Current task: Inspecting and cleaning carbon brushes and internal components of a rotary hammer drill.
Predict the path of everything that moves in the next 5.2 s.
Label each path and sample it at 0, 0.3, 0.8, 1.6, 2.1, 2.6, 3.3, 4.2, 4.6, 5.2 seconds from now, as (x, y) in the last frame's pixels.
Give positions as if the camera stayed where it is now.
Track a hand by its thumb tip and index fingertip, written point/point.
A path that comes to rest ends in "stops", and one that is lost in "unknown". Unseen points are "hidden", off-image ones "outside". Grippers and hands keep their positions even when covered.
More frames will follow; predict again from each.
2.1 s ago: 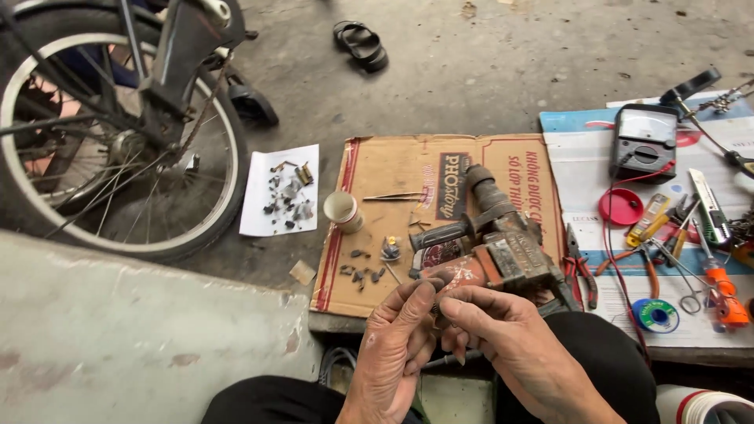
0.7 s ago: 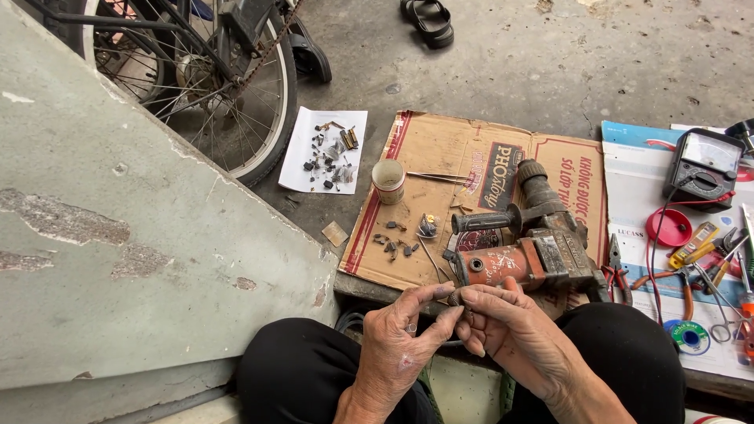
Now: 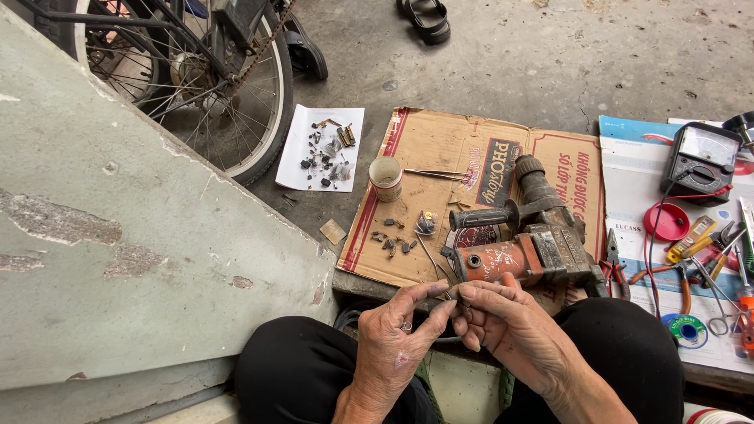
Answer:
small carbon brush: (454, 293) (454, 294) (486, 296) hidden hidden hidden hidden (403, 218) (399, 220) (405, 220)
left hand: (449, 310)/(440, 288) (452, 312)/(443, 287) (431, 280)/(422, 259) (394, 212)/(397, 210) (390, 211)/(392, 208) (392, 209)/(391, 205) (376, 217)/(362, 200) (388, 217)/(390, 215) (389, 219)/(391, 217) (384, 219)/(387, 222)
right hand: (472, 288)/(453, 294) (471, 287)/(454, 296) (498, 289)/(481, 291) (439, 190)/(441, 190) (409, 200)/(416, 194) (425, 172)/(423, 177) (428, 185)/(426, 181) (414, 215)/(408, 217) (410, 223)/(407, 223) (416, 214)/(411, 217)

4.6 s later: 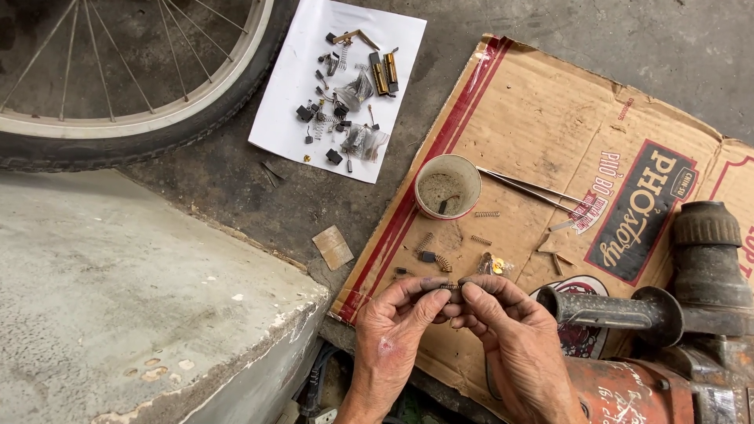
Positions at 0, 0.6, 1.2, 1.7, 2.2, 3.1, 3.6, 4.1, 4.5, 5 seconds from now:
thin coil spring: (449, 285) (450, 288) (452, 286) (452, 291) (449, 289) (449, 287) (457, 296) (452, 300) (449, 303) (455, 294)
left hand: (442, 301)/(445, 286) (432, 294)/(434, 289) (438, 299)/(439, 292) (440, 302)/(441, 296) (424, 294)/(429, 286) (443, 309)/(442, 294) (467, 325)/(456, 285) (459, 322)/(454, 297) (457, 321)/(451, 295) (451, 319)/(452, 287)
right hand: (476, 294)/(468, 285) (493, 285)/(481, 280) (493, 285)/(479, 276) (473, 298)/(461, 293) (486, 289)/(472, 289) (484, 293)/(474, 283) (479, 301)/(475, 288) (474, 304)/(469, 291) (475, 300)/(469, 290) (470, 305)/(470, 288)

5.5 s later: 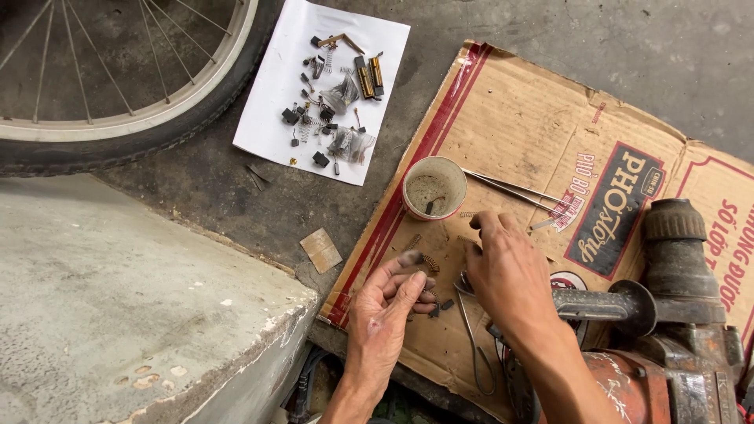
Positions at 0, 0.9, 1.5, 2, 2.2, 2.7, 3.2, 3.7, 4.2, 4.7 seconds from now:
short coil spring: (475, 238) (486, 226) (509, 256) (510, 259) (511, 257) (503, 231) (497, 209) (497, 209) hidden hidden
long coil spring: (467, 214) (467, 214) (467, 214) (467, 214) (467, 214) (467, 214) (470, 208) (441, 291) (439, 330) (423, 318)
left hand: (423, 283)/(419, 257) (493, 237)/(492, 205) (525, 283)/(518, 250) (520, 280)/(519, 254) (521, 280)/(511, 249) (497, 257)/(470, 210) (466, 218)/(464, 210) (448, 313)/(440, 290) (438, 360)/(436, 320) (423, 334)/(415, 309)
right hand: (473, 247)/(482, 229) (549, 236)/(540, 225) (536, 258)/(523, 221) (540, 253)/(520, 229) (544, 251)/(521, 230) (523, 232)/(515, 209) (530, 202)/(523, 189) (453, 299)/(446, 292) (444, 333)/(443, 335) (443, 316)/(422, 316)

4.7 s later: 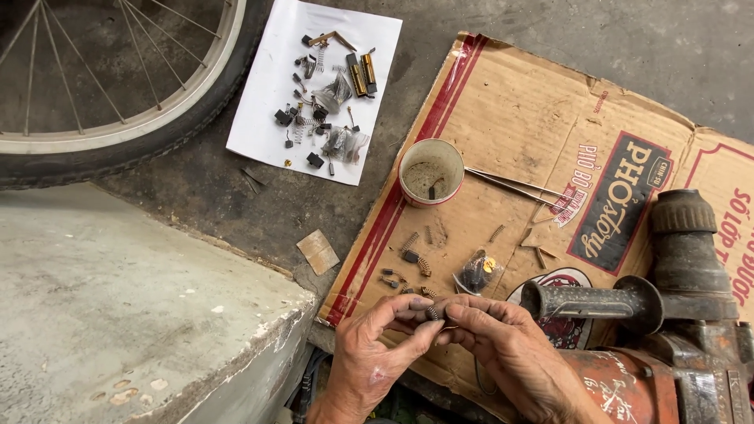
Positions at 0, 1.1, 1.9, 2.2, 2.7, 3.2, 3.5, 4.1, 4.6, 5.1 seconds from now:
long coil spring: (434, 313) (435, 310) (459, 277) (455, 285) (458, 286) hidden hidden hidden hidden (449, 285)
steel coil spring: (410, 240) (410, 240) (407, 235) (414, 267) (364, 250) hidden hidden hidden hidden hidden
carbon brush with wire lead: hidden (409, 297) (409, 297) (409, 297) (409, 297) (409, 297) (392, 305) (404, 310) (395, 315) (400, 298)
left hand: (435, 330)/(425, 305) (420, 327)/(426, 300) (413, 240)/(401, 229) (407, 263)/(413, 250) (352, 248)/(359, 235) (397, 312)/(391, 293) (407, 312)/(397, 294) (417, 324)/(411, 311) (412, 324)/(400, 304) (408, 310)/(407, 292)
right hand: (455, 311)/(432, 311) (453, 309)/(432, 304) (477, 292)/(473, 282) (478, 291)/(473, 281) (476, 290)/(467, 287) (438, 330)/(425, 305) (435, 331)/(428, 302) (460, 302)/(441, 298) (464, 296)/(457, 295) (473, 291)/(463, 279)

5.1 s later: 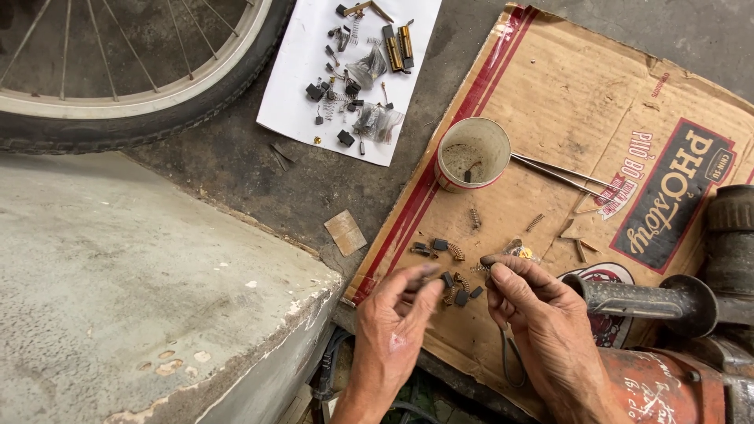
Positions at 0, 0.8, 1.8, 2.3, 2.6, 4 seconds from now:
long coil spring: (482, 269) (470, 280) hidden hidden hidden hidden
carbon brush with wire lead: (431, 280) (452, 284) (419, 296) (440, 293) (432, 294) (462, 284)
left hand: (436, 293)/(434, 274) (462, 296)/(460, 284) (435, 306)/(428, 283) (445, 304)/(441, 288) (440, 299)/(437, 288) (455, 297)/(455, 281)
right hand: (505, 275)/(494, 263) (491, 278)/(474, 277) (505, 293)/(496, 289) (480, 308)/(472, 298) (478, 307)/(469, 289) (482, 290)/(470, 289)

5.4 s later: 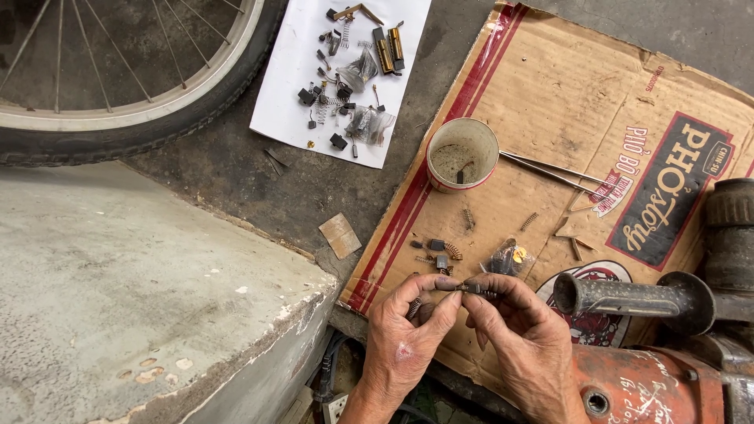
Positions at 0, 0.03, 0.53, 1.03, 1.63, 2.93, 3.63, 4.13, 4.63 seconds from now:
long coil spring: (487, 292) (487, 292) (486, 293) hidden hidden (489, 271) (526, 234) hidden hidden
carbon brush with wire lead: (464, 287) (464, 287) (464, 288) (462, 288) (462, 287) (478, 269) (519, 234) (429, 209) (442, 191)
left hand: (459, 304)/(456, 291) (459, 304)/(456, 291) (455, 302)/(452, 290) (455, 306)/(449, 281) (458, 305)/(454, 288) (474, 290)/(476, 271) (509, 253)/(509, 235) (427, 222)/(422, 212) (505, 266)/(505, 249)
right hand: (472, 309)/(473, 288) (472, 309)/(474, 288) (467, 310)/(469, 289) (480, 301)/(470, 292) (487, 296)/(475, 292) (513, 273)/(501, 264) (555, 234)/(536, 229) (606, 235)/(596, 219) (676, 341)/(658, 311)

